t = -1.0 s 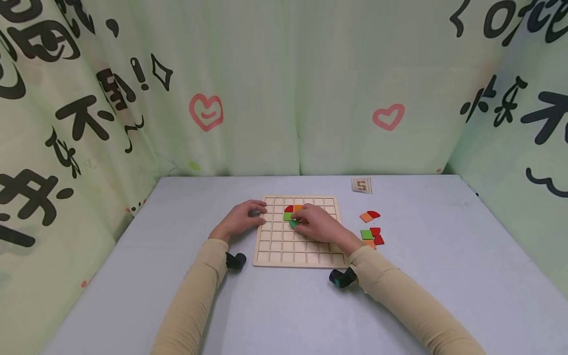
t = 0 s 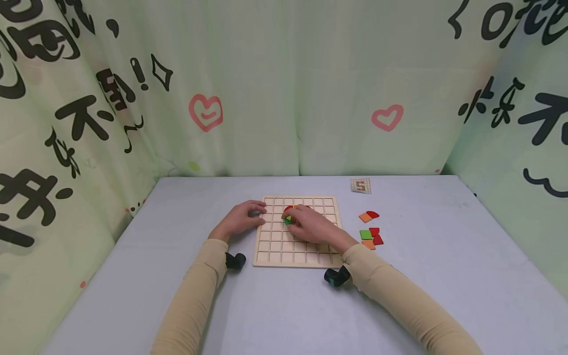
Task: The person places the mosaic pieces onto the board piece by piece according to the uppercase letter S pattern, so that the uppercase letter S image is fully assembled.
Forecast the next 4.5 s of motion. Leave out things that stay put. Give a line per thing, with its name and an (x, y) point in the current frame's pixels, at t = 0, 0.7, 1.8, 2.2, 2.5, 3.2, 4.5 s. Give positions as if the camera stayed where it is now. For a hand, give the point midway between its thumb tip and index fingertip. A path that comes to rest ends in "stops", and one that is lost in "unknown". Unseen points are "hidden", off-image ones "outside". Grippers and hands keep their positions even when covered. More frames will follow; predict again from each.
right hand: (294, 222) (295, 226) (295, 225) (296, 225) (295, 225) (296, 223) (364, 215)

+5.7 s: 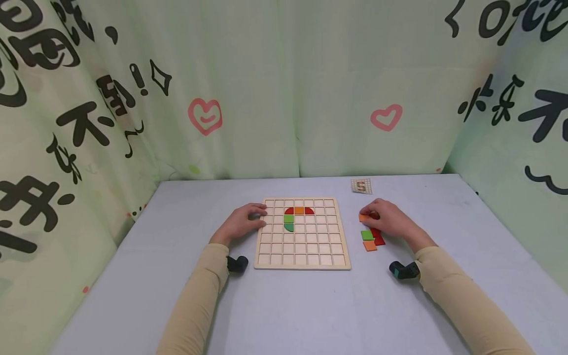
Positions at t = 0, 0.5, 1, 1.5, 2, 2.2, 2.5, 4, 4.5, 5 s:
orange square tile: (364, 217) (358, 213) (341, 216) (320, 222) (306, 226) (302, 227) stops
right hand: (367, 217) (361, 212) (345, 215) (324, 222) (310, 226) (306, 226) (305, 226) (305, 227) (304, 227) (313, 225)

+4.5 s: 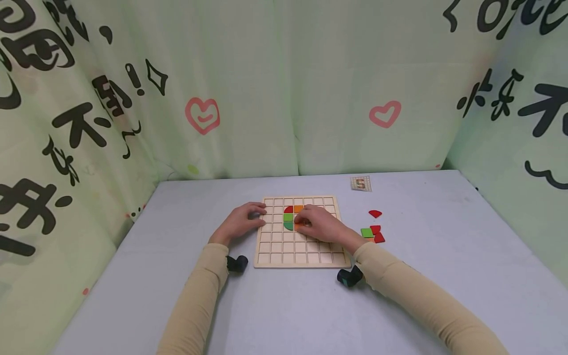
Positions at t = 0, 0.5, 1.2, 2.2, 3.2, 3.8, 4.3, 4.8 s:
red quarter-circle tile: (375, 213) (375, 213) (375, 212) (370, 213) (369, 213) (350, 215) (323, 224) (313, 225)
right hand: (304, 225) (312, 224) (374, 213) (375, 214) (372, 214) (353, 217) (328, 225) (316, 226)

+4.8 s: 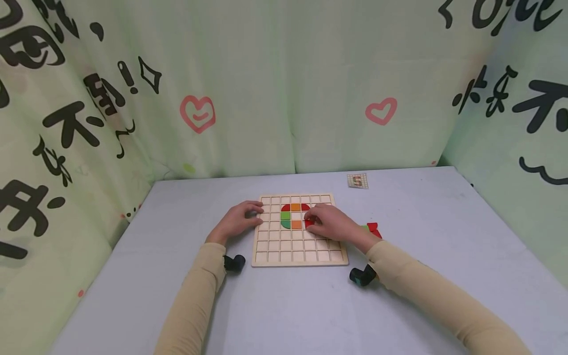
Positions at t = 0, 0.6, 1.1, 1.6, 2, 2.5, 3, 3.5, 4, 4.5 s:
right hand: (314, 224) (313, 224) (313, 224) (325, 219) (351, 215) (370, 220) (374, 222) (374, 225) (367, 223) (364, 221)

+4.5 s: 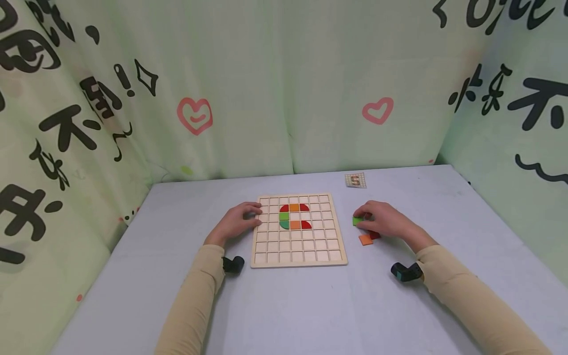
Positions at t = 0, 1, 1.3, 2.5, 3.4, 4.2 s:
light green square tile: (358, 221) (352, 219) (346, 219) (315, 232) (310, 234) (307, 234)
right hand: (363, 220) (356, 219) (352, 219) (318, 232) stops

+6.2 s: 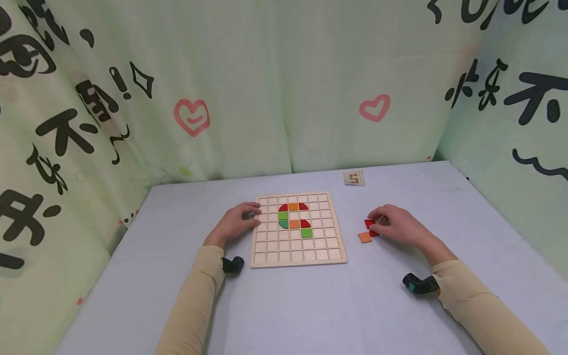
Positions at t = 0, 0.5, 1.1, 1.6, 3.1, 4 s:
red quarter-circle tile: (369, 223) (364, 223) (364, 223) (363, 222) (358, 221) (327, 231)
right hand: (375, 222) (369, 222) (368, 222) (367, 222) (362, 222) (332, 232)

